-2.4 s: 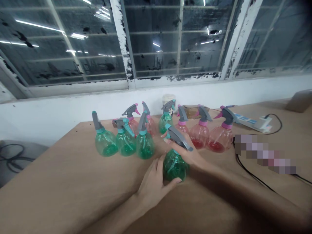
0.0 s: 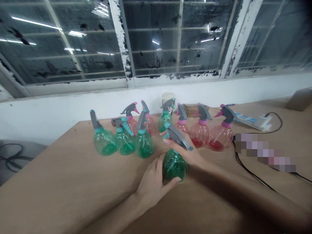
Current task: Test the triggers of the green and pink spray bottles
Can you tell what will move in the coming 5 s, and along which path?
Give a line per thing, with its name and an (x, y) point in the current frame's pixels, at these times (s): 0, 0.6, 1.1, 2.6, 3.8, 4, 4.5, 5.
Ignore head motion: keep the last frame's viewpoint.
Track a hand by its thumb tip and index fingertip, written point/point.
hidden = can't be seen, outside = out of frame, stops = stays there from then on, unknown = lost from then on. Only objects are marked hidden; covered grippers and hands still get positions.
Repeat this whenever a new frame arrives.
green spray bottle: (175, 160) (175, 160) (175, 160) (169, 148) (160, 131) stops
green spray bottle: (144, 140) (144, 140) (144, 140) (144, 140) (140, 143) (140, 144) (159, 165) (184, 169)
left hand: (177, 177)/(167, 152) (177, 178)/(167, 153) (177, 178)/(167, 153) (166, 171)/(163, 153) (167, 176)/(167, 162) (167, 177)/(167, 162) (187, 212)/(182, 209) (179, 197)/(183, 198)
right hand: (166, 142)/(165, 137) (166, 139)/(167, 141) (166, 141)/(165, 137) (160, 129)/(160, 126) (139, 140)/(145, 125) (136, 141)/(142, 132) (163, 167)/(157, 149) (182, 164)/(181, 133)

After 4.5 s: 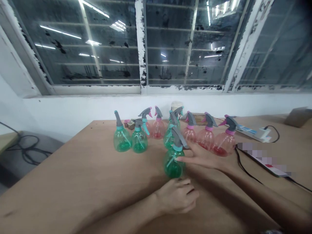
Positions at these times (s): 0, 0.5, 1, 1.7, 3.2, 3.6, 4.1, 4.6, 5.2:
green spray bottle: (175, 158) (196, 163) (190, 157) (186, 151) stops
left hand: (197, 201)/(192, 199) (191, 187)/(194, 189) (191, 185)/(193, 187) (189, 184)/(193, 186) (188, 184)/(191, 186) (189, 185)/(191, 187) (197, 202)/(201, 185) (198, 200)/(200, 185) (198, 198)/(200, 186)
right hand: (179, 159)/(173, 145) (194, 159)/(193, 134) (183, 141)/(181, 133) (177, 134)/(176, 132) (179, 135)/(176, 131) (179, 133)/(180, 138) (180, 135)/(177, 133) (180, 135)/(177, 132) (179, 133)/(183, 138)

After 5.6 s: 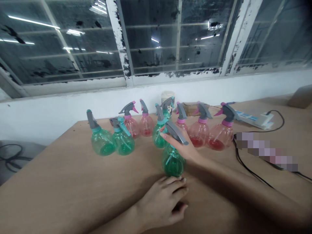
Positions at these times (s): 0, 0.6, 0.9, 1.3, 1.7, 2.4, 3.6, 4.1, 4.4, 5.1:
green spray bottle: (174, 155) (173, 155) (173, 155) (174, 156) (173, 155) (174, 156) (173, 156) (173, 156) (170, 156) (144, 144)
green spray bottle: (123, 138) (123, 138) (123, 138) (123, 138) (123, 138) (123, 138) (123, 138) (123, 138) (123, 138) (118, 143)
left hand: (187, 209)/(190, 192) (188, 211)/(190, 191) (188, 211)/(190, 191) (187, 211)/(190, 191) (188, 211)/(190, 192) (188, 211)/(190, 192) (187, 209)/(190, 192) (187, 210)/(190, 192) (184, 207)/(189, 201) (123, 153)/(113, 146)
right hand: (162, 135)/(161, 132) (163, 135)/(161, 131) (162, 134)/(163, 133) (164, 135)/(168, 139) (164, 136)/(162, 132) (164, 135)/(162, 132) (164, 136)/(162, 131) (164, 136)/(162, 131) (159, 136)/(158, 132) (134, 124)/(136, 122)

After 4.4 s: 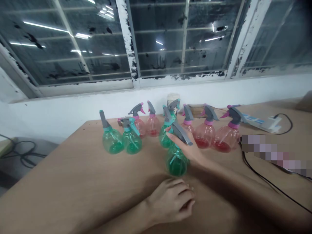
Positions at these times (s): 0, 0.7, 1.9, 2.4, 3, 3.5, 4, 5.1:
green spray bottle: (177, 155) (152, 143) (152, 138) stops
green spray bottle: (131, 138) (128, 141) (152, 182) (213, 181) (207, 181) (190, 161) stops
left hand: (192, 204)/(196, 198) (132, 151)/(121, 144) (149, 200)/(147, 181) (179, 167)/(179, 165) (180, 170)/(180, 171) (169, 164)/(172, 162) (182, 170)/(175, 153) (187, 181)/(176, 154)
right hand: (168, 135)/(166, 132) (143, 124)/(144, 122) (176, 169)/(168, 148) (207, 185)/(187, 170) (192, 163)/(180, 144) (178, 147)/(171, 136) (176, 148)/(170, 140) (178, 151)/(172, 138)

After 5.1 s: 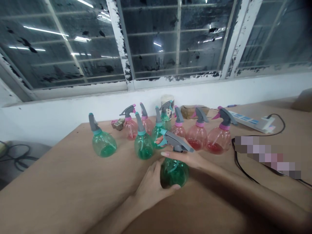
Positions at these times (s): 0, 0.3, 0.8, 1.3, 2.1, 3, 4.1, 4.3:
right hand: (163, 156)/(158, 142) (163, 156)/(157, 142) (166, 153)/(159, 145) (163, 148)/(164, 148) (163, 151)/(157, 138) (162, 149)/(161, 146) stops

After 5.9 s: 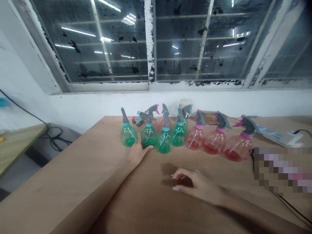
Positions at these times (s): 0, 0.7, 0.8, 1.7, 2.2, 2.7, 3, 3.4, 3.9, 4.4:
green spray bottle: (128, 132) (127, 129) (132, 131) (201, 157) (207, 162) (196, 151) (196, 151) (200, 154) stops
left hand: (152, 145)/(142, 133) (136, 135)/(120, 128) unknown
right hand: (176, 190)/(174, 181) (173, 191)/(171, 184) (175, 193)/(172, 184) (205, 157)/(207, 131) (200, 144)/(196, 136) (188, 135)/(185, 132) (188, 136)/(185, 131) (192, 139)/(188, 134) (193, 140)/(189, 135) (193, 138)/(194, 141)

